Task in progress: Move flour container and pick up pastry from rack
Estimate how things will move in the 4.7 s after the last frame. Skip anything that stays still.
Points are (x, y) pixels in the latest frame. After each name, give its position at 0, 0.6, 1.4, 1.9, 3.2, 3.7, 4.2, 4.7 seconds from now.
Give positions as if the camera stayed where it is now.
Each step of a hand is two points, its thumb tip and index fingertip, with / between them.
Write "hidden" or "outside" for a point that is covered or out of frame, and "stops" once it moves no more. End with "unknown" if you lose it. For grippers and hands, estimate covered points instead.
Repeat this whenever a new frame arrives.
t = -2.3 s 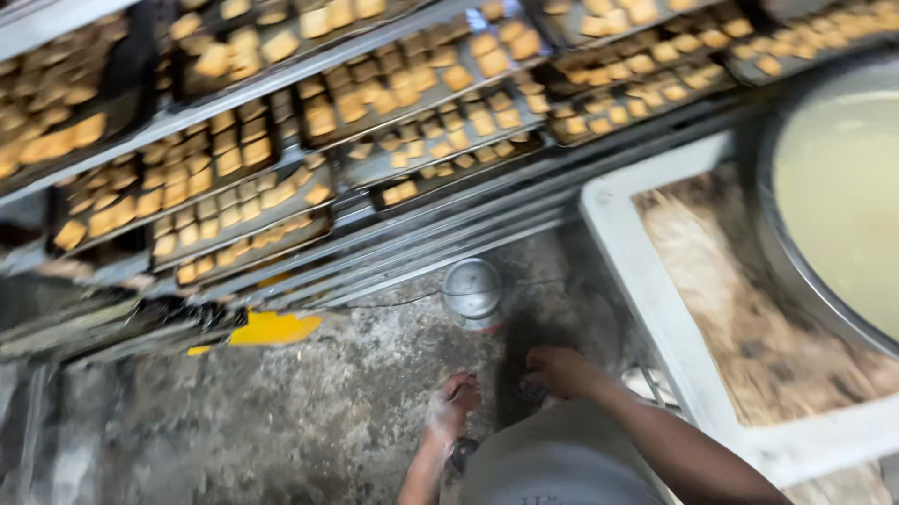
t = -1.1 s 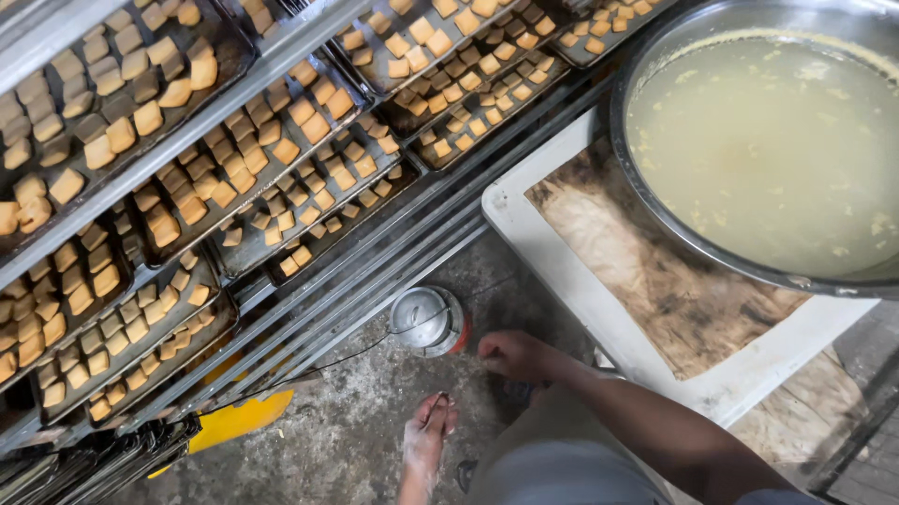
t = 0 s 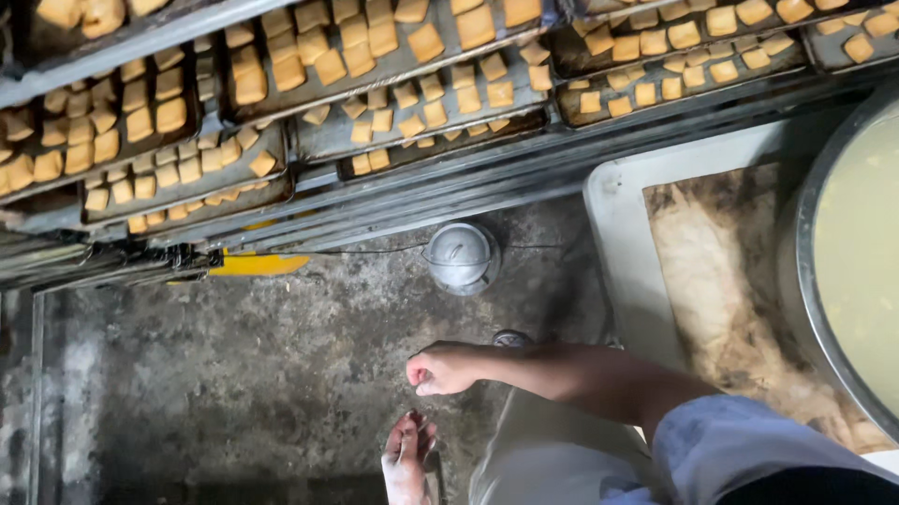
left hand: (410, 433)/(414, 422) outside outside outside outside outside outside outside
right hand: (421, 399)/(418, 393) outside outside outside outside outside outside outside

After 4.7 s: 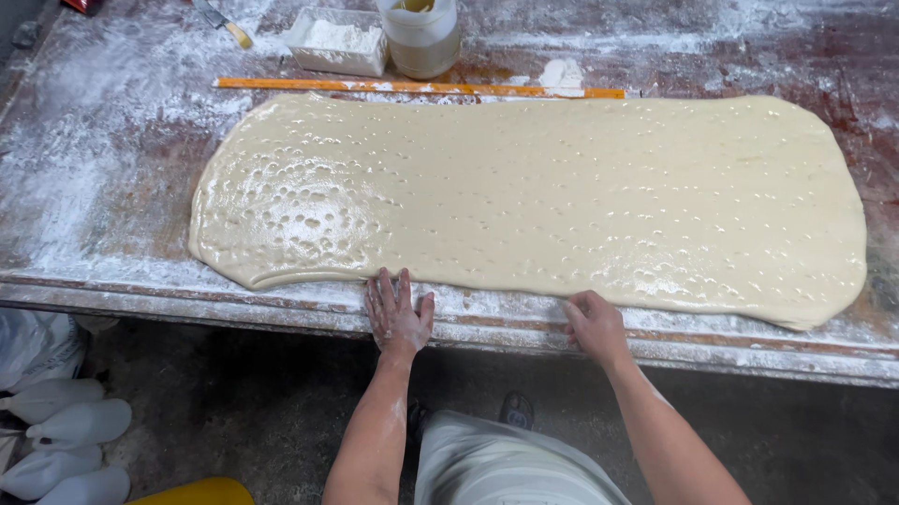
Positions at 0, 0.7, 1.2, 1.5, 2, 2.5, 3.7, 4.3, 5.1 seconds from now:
right hand: (569, 312)/(568, 315) (568, 318)/(568, 317) (567, 319)/(568, 319) (567, 318)/(568, 319) (565, 319)/(568, 318) (568, 317)/(567, 317) (569, 317)/(568, 318) (570, 317)/(570, 318) (467, 383)/(451, 345)

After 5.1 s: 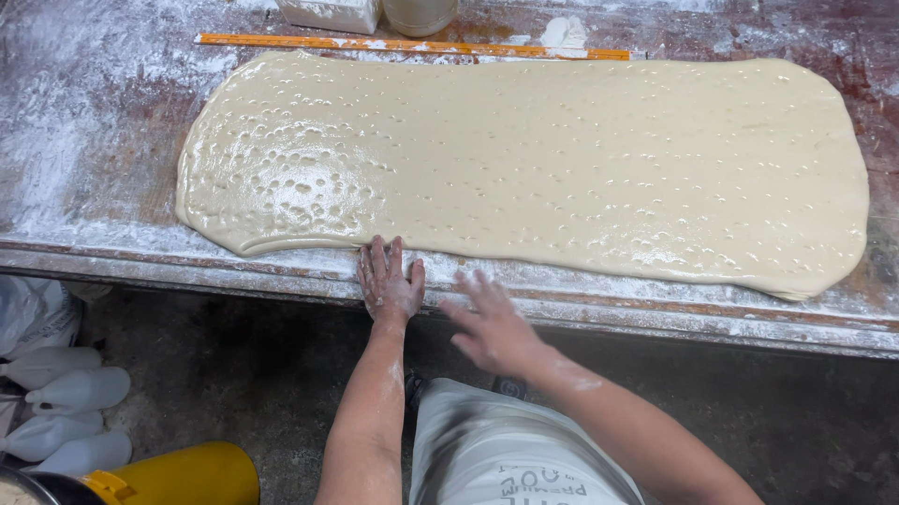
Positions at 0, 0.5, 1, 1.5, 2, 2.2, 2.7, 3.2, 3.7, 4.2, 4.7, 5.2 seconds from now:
left hand: (424, 271)/(399, 248) (423, 270)/(399, 246) (441, 260)/(412, 231) (446, 259)/(422, 233) (446, 259)/(423, 234) (445, 260)/(423, 235) (444, 260)/(423, 236) (443, 259)/(421, 236) (443, 259)/(423, 235) (444, 259)/(423, 236) (445, 258)/(423, 235) (450, 266)/(435, 240)
right hand: (457, 346)/(442, 310) (600, 271)/(618, 242) (591, 270)/(608, 251) (589, 274)/(611, 253) (593, 276)/(612, 252) (594, 277)/(613, 252) (593, 271)/(613, 255) (592, 271)/(613, 253) (593, 273)/(613, 252) (592, 270)/(612, 251) (592, 271)/(612, 251) (572, 259)/(587, 239)

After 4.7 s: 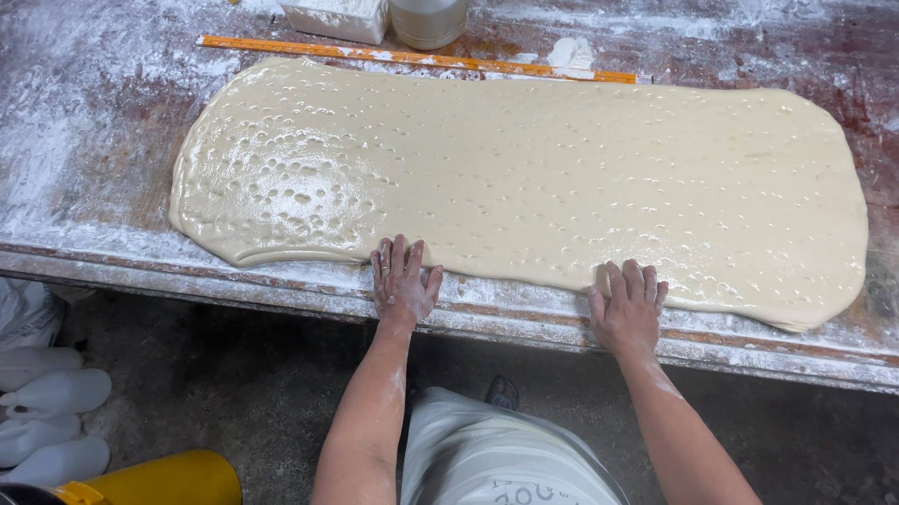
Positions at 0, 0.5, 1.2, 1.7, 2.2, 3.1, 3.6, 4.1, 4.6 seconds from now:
large rectangular plastic flour container: hidden hidden (855, 66) (855, 66) (876, 57) (643, 27) (561, 21) stops
left hand: (443, 277)/(421, 252) (448, 285)/(433, 258) (513, 280)/(501, 245) (655, 217)/(650, 187) (677, 209)/(669, 182) (648, 198)/(640, 172) (565, 208)/(552, 188) (545, 192)/(539, 158) (550, 180)/(538, 160)
right hand: (591, 295)/(611, 276) (571, 283)/(587, 263) (554, 221)/(569, 197) (823, 130)/(837, 123) (887, 93)/(875, 99) (681, 63)/(683, 62) (596, 57)/(601, 43) (560, 27)/(563, 12) (584, 3)/outside

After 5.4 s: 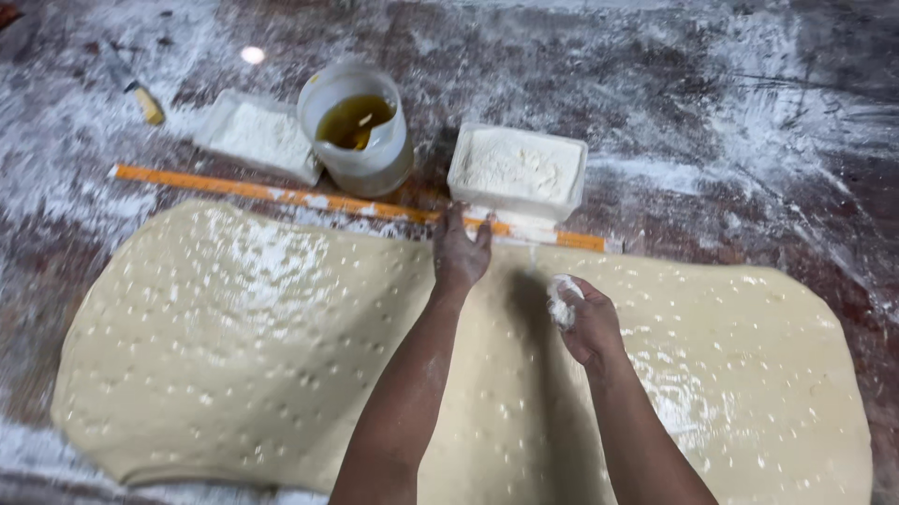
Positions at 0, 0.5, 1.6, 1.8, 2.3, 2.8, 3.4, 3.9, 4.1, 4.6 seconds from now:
large rectangular plastic flour container: (517, 174) (528, 180) (548, 473) (572, 468) (507, 453) outside (572, 463) (473, 488) (383, 489) (464, 502)
left hand: (489, 233)/(464, 213) (467, 171)/(470, 174) outside outside/(476, 441) outside/(414, 439) outside outside outside outside/(294, 493) outside
right hand: (560, 294)/(559, 286) (558, 260)/(556, 251) (832, 302)/(857, 292) outside (787, 399)/(787, 382) (736, 426)/(749, 416) outside outside (639, 491)/(658, 469) outside

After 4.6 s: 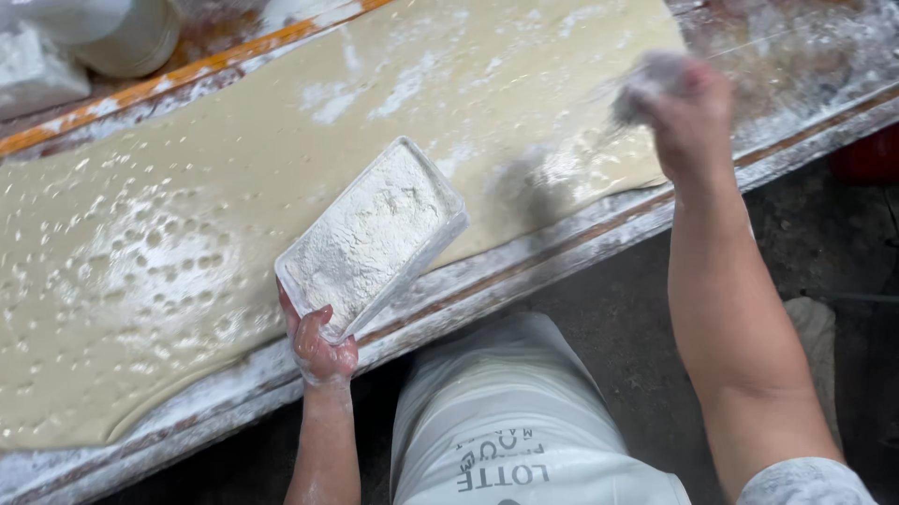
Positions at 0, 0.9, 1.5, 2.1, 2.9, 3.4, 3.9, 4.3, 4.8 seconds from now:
large rectangular plastic flour container: (371, 237) (427, 221) (250, 278) (197, 263) (259, 257) (71, 354) (139, 327) (94, 315) (156, 317)
left hand: (339, 329)/(330, 321) (376, 296)/(350, 271) (210, 356)/(166, 324) (154, 343)/(118, 304) (209, 339)/(180, 304) (37, 466)/(47, 446) (93, 419)/(71, 382) (83, 407)/(45, 415) (126, 398)/(59, 368)
right hand: (627, 94)/(639, 68) (495, 164)/(482, 146) (230, 200)/(224, 188) (97, 49)/(110, 34) outside (221, 111)/(240, 92) (340, 95)/(355, 81) (309, 187)/(297, 198) (393, 207)/(408, 189)

